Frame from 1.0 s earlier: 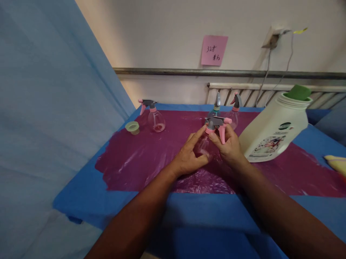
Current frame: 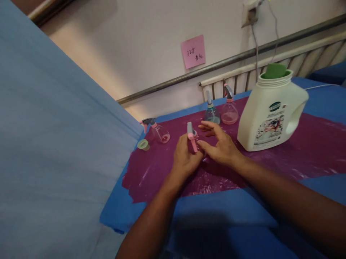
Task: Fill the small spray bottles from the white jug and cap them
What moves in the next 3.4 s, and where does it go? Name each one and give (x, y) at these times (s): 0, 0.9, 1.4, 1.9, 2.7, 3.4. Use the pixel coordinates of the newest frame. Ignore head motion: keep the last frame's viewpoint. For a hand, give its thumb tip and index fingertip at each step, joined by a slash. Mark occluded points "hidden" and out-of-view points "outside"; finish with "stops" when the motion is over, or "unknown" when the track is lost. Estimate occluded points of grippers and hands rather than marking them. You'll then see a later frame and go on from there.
clear pink spray bottle with trigger head: (193, 145) (178, 127) stops
translucent green spray bottle: (212, 115) (212, 115) (213, 117) (216, 120) (203, 144) (205, 146)
grey and green spray head: (209, 99) (209, 99) hidden hidden (201, 125) (204, 125)
left hand: (202, 147)/(196, 135) (187, 133)/(173, 124) unknown
right hand: (198, 142)/(201, 123) (193, 150)/(186, 139) (198, 139)/(190, 130) (208, 128)/(203, 118) (205, 138)/(206, 117) (206, 139)/(208, 117)

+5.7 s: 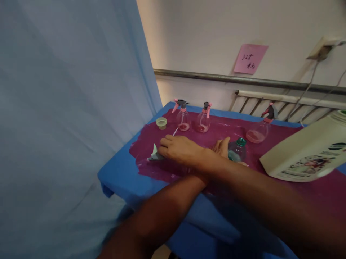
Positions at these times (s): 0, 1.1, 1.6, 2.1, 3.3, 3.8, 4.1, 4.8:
translucent green spray bottle: (237, 151) (229, 147) (225, 141) (228, 139) (227, 117) (221, 122) (221, 121) (217, 127)
grey and green spray head: (157, 155) (173, 152) stops
white jug with green spout: (308, 151) (308, 151) (309, 141) (303, 141) (304, 146) (298, 143) (300, 144) (289, 145)
left hand: (244, 169)/(232, 138) (234, 155)/(226, 137) (230, 147)/(220, 128) (233, 146)/(223, 127) (227, 131)/(225, 103) (220, 133)/(222, 110) (217, 134)/(222, 111) (209, 135)/(222, 119)
right hand: (165, 152)/(163, 156) outside (323, 144)/(330, 134) (316, 144)/(315, 146) (321, 138)/(313, 128) (316, 137)/(307, 129) (313, 134)/(303, 128) (306, 135)/(290, 126)

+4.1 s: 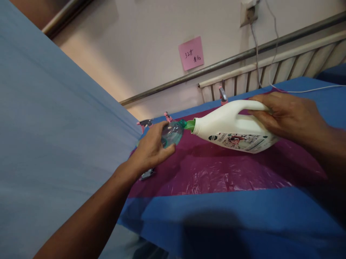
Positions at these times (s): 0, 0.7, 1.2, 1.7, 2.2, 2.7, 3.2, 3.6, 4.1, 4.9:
translucent green spray bottle: (172, 133) (172, 139) (172, 139) (173, 139) (174, 139) (175, 138) (175, 138) (176, 137) (177, 138) (180, 136)
white jug with green spout: (238, 128) (233, 131) stops
left hand: (172, 145)/(171, 123) (168, 149)/(172, 130) (166, 150)/(171, 130) (163, 148)/(173, 129) (163, 147)/(174, 128) (162, 146)/(175, 129) (162, 146)/(176, 129) (162, 144)/(175, 130) (162, 141)/(176, 131) (166, 134)/(178, 130)
right hand: (251, 112)/(247, 106) (247, 114)/(239, 108) (245, 115)/(239, 110) (245, 116)/(238, 109) (243, 115)/(237, 111) (241, 114)/(235, 108) (241, 114)/(234, 107) (238, 113)/(233, 109) (238, 114)/(230, 106) (237, 113)/(233, 109)

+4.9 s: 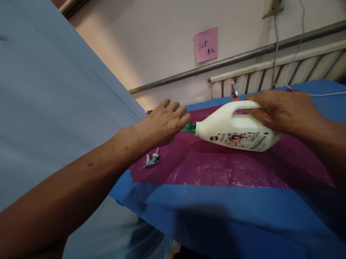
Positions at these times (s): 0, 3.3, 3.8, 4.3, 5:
translucent green spray bottle: (187, 127) hidden (213, 138) (207, 137) (207, 137)
grey and green spray head: (152, 160) (152, 160) (155, 165) (156, 105) (193, 115)
white jug with green spout: (238, 127) (280, 118) stops

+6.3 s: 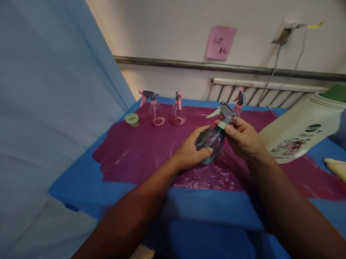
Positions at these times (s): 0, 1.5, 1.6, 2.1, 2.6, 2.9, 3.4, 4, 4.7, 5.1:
translucent green spray bottle: (210, 142) (210, 143) (210, 143) (210, 144) (209, 142) (209, 140) (211, 122) (199, 117) stops
grey and green spray head: (225, 113) (220, 117) (220, 117) (222, 118) (222, 116) (223, 117) (225, 97) (204, 97) (202, 95) (202, 95)
clear pink spray bottle: (236, 113) (236, 113) (236, 113) (236, 113) (236, 113) (236, 113) (236, 113) (236, 113) (230, 120) (225, 127)
left hand: (212, 151)/(211, 126) (209, 153)/(215, 124) (209, 153)/(214, 124) (209, 155)/(216, 126) (210, 153)/(214, 124) (212, 152)/(207, 121) (209, 143)/(205, 129) (209, 147)/(209, 148) (209, 146)/(210, 147) (211, 146)/(209, 131)
right hand: (224, 127)/(221, 120) (217, 130)/(219, 122) (221, 127)/(219, 118) (215, 131)/(220, 114) (218, 131)/(222, 114) (216, 131)/(222, 116) (216, 109)/(223, 101) (199, 106)/(204, 101) (235, 105)/(241, 99) (228, 112)/(236, 108)

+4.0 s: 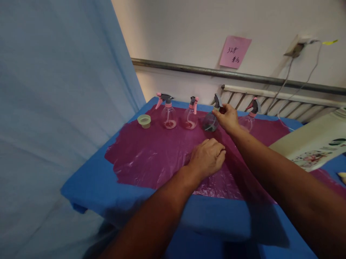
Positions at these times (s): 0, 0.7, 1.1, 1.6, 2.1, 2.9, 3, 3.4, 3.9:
clear pink spray bottle: (245, 124) (243, 126) (243, 134) (235, 148) (239, 148) (234, 149) stops
grey and pink spray head: (254, 106) (255, 106) (255, 108) (239, 126) (236, 126) (231, 128) (233, 131) (237, 133) (240, 131)
left hand: (224, 152)/(223, 153) (224, 151)/(225, 152) (226, 151)/(224, 136) (231, 157)/(224, 137) (230, 156)/(222, 139) unknown
right hand: (212, 111)/(216, 106) (247, 111)/(254, 106) (243, 118)/(251, 115) (227, 139)/(233, 132) (227, 137)/(236, 126) (230, 138)/(240, 122) stops

